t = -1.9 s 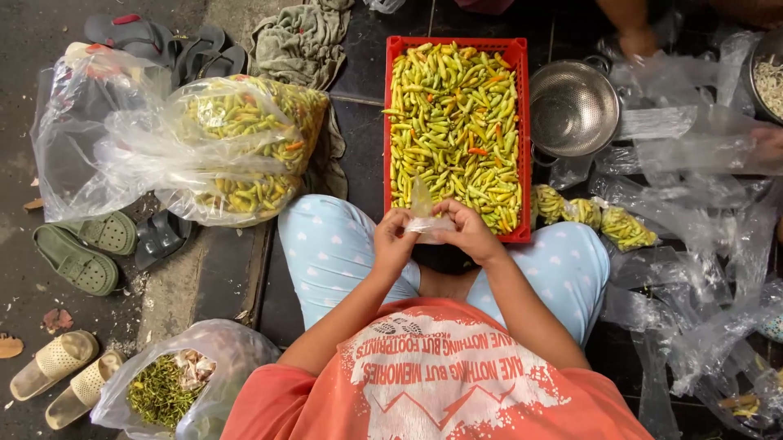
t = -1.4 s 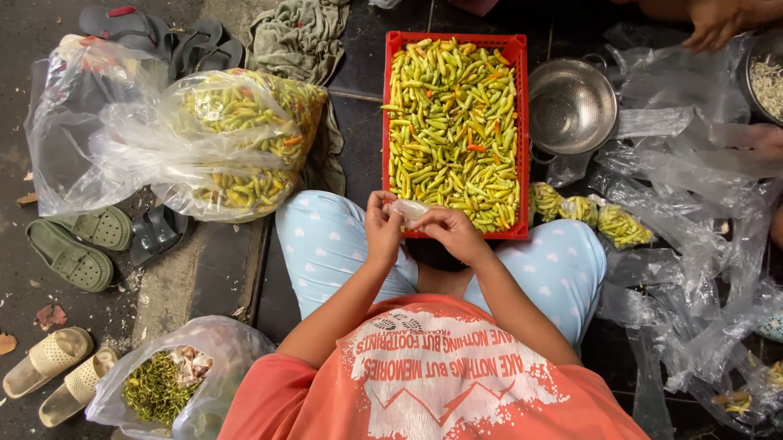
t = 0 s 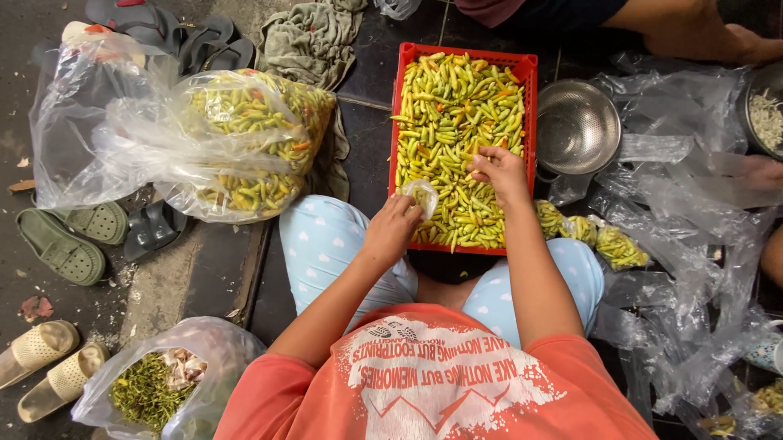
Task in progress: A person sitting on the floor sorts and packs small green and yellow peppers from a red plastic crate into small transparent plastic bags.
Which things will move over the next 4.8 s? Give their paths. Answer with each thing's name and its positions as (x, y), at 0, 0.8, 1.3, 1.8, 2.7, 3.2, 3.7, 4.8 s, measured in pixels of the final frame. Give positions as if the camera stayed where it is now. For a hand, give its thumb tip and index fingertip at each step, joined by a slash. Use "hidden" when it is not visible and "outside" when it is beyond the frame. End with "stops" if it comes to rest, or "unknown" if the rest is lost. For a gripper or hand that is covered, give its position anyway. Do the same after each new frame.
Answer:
small transparent plastic bag: (420, 198) (431, 202) (428, 209) (423, 210) (426, 195) (435, 197) (433, 198) (447, 186)
handful of green and yellow peppers: hidden hidden hidden hidden hidden (476, 175) (474, 169) (460, 183)
left hand: (420, 220)/(417, 215) (432, 228)/(434, 226) (432, 230)/(434, 227) (428, 229)/(430, 229) (422, 210)/(425, 206) (429, 215)/(432, 211) (428, 215)/(434, 203) (450, 207)/(451, 204)
right hand: (474, 157)/(478, 150) (440, 218)/(429, 195) (432, 205)/(442, 197) (427, 212)/(432, 197) (429, 165)/(436, 156) (484, 148)/(466, 151) (486, 146)/(463, 147) (479, 159)/(466, 156)

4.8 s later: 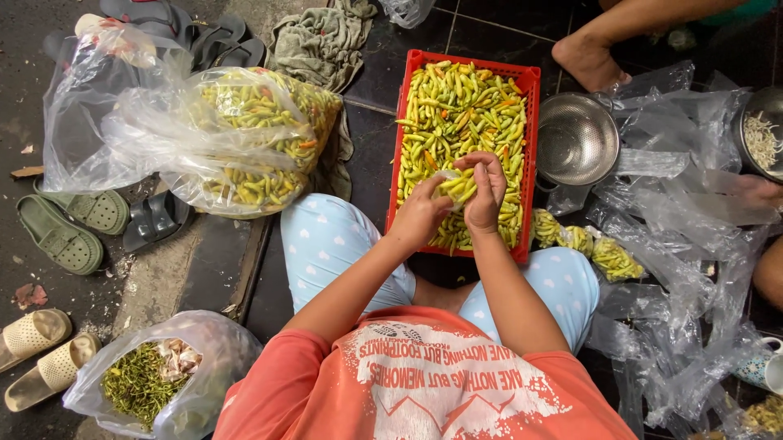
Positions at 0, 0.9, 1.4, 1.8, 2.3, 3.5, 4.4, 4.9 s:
small transparent plastic bag: (448, 188) (446, 193) (448, 196) (447, 196) (431, 186) (440, 183) (444, 182) (441, 176)
handful of green and yellow peppers: hidden hidden hidden hidden hidden (480, 176) (448, 177) hidden
left hand: (450, 209)/(451, 206) (450, 216)/(452, 212) (445, 220)/(444, 214) (442, 216)/(440, 209) (430, 205)/(429, 199) (431, 204)/(431, 200) (439, 203)/(442, 202) (438, 200)/(441, 198)
right hand: (480, 162)/(468, 159) (450, 181)/(474, 157) (447, 199)/(457, 184) (451, 197)/(453, 174) (444, 197)/(450, 169) (493, 156)/(479, 155) (464, 161)/(447, 159) (486, 152)/(480, 146)

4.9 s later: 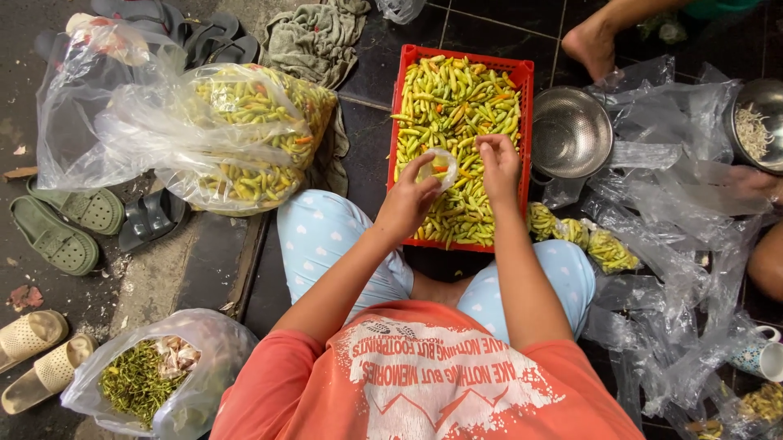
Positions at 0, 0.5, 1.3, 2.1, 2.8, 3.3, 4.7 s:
small transparent plastic bag: (438, 169) (424, 169) (444, 175) (451, 175) (452, 185) (442, 180) (445, 170)
handful of green and yellow peppers: hidden hidden (476, 174) (457, 168) (456, 175) hidden hidden
left hand: (436, 192)/(438, 190) (418, 191)/(422, 186) (437, 196)/(441, 191) (446, 198)/(446, 196) (446, 199)/(446, 195) (435, 192)/(439, 187) (442, 194)/(446, 189)
right hand: (483, 143)/(477, 138) (425, 191)/(439, 164) (485, 147)/(472, 149) (471, 144)/(464, 139) (443, 181)/(456, 165) (465, 159)/(462, 153) (498, 147)/(488, 142)

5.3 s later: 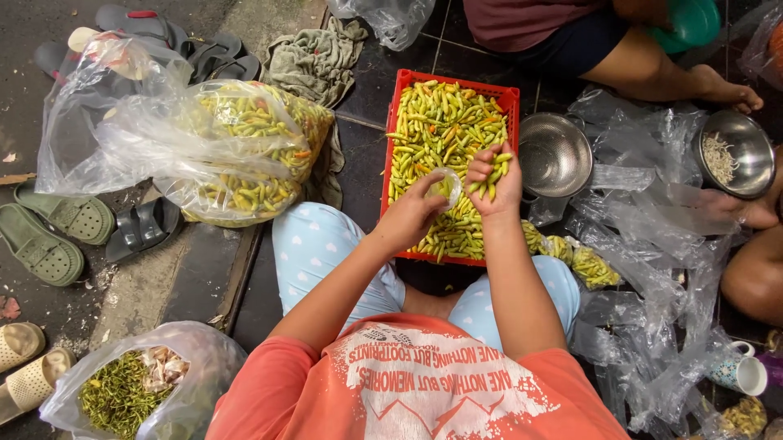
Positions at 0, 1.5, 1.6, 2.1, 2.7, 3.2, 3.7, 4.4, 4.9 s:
small transparent plastic bag: (445, 189) (447, 205) (448, 205) (453, 205) (449, 217) (448, 221) (453, 237) (433, 265) (455, 228)
left hand: (443, 209)/(446, 206) (438, 210)/(441, 206) (435, 212)/(444, 206) (436, 214)/(442, 210) (458, 191)/(460, 188) (439, 202)/(462, 188) (467, 262)/(451, 266) (442, 260)/(436, 273) (423, 232)/(432, 256)
right hand: (506, 144)/(497, 149) (450, 217)/(443, 201) (453, 213)/(453, 208) (459, 216)/(459, 209) (459, 198)/(459, 201) (462, 204)/(472, 207) (452, 223)/(455, 236) (507, 218)/(517, 206) (434, 235)/(438, 236)

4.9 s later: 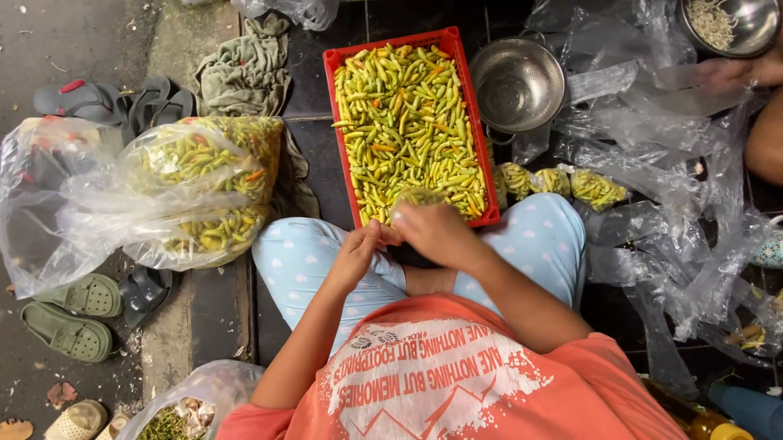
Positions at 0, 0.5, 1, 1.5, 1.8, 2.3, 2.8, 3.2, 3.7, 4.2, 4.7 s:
small transparent plastic bag: (416, 204) (403, 176) (409, 226) (408, 221) (405, 222) (403, 223) (403, 220) (399, 222) (461, 209) (508, 161) (508, 161)
left hand: (384, 220)/(404, 238) (406, 220)/(399, 222) (395, 210)/(392, 211) (401, 219)/(401, 222) (393, 218)/(396, 215) (392, 213)/(391, 208) (388, 209)/(381, 199) (391, 213)/(392, 210) (435, 215)/(439, 216) unknown
right hand: (393, 220)/(401, 219) (412, 222)/(415, 220) (397, 197)/(400, 198) (390, 204)/(399, 202) (396, 211)/(403, 202) (392, 208)/(393, 206) (394, 209)/(396, 206) (396, 206)/(395, 194) (479, 179)/(481, 188) (638, 174)/(667, 174) (604, 160)/(609, 162)

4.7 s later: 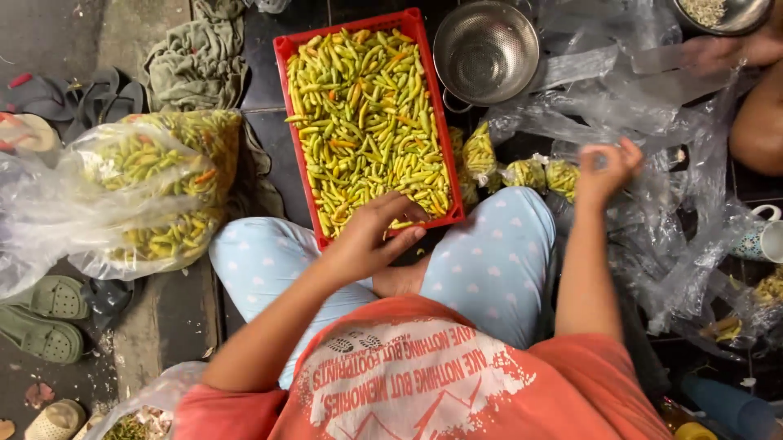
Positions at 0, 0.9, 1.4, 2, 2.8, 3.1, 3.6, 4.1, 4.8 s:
small transparent plastic bag: hidden (395, 194) (369, 174) (359, 191) (358, 217) (363, 216) (345, 244) (309, 231) (343, 199)
left hand: (425, 231)/(427, 218) (352, 234)/(358, 240) (349, 219)/(352, 220) (351, 217)/(355, 213) (346, 221)/(339, 214) (376, 249)/(374, 242) (349, 262)/(356, 259) (314, 250)/(311, 249) (348, 219)/(344, 216)
right hand: (583, 150)/(587, 152) (375, 227)/(380, 213) (361, 231)/(364, 216) (378, 225)/(372, 204) (365, 232)/(361, 220) (383, 230)/(383, 233) (300, 131)/(299, 118) (337, 146)/(344, 135) (381, 146)/(368, 123)

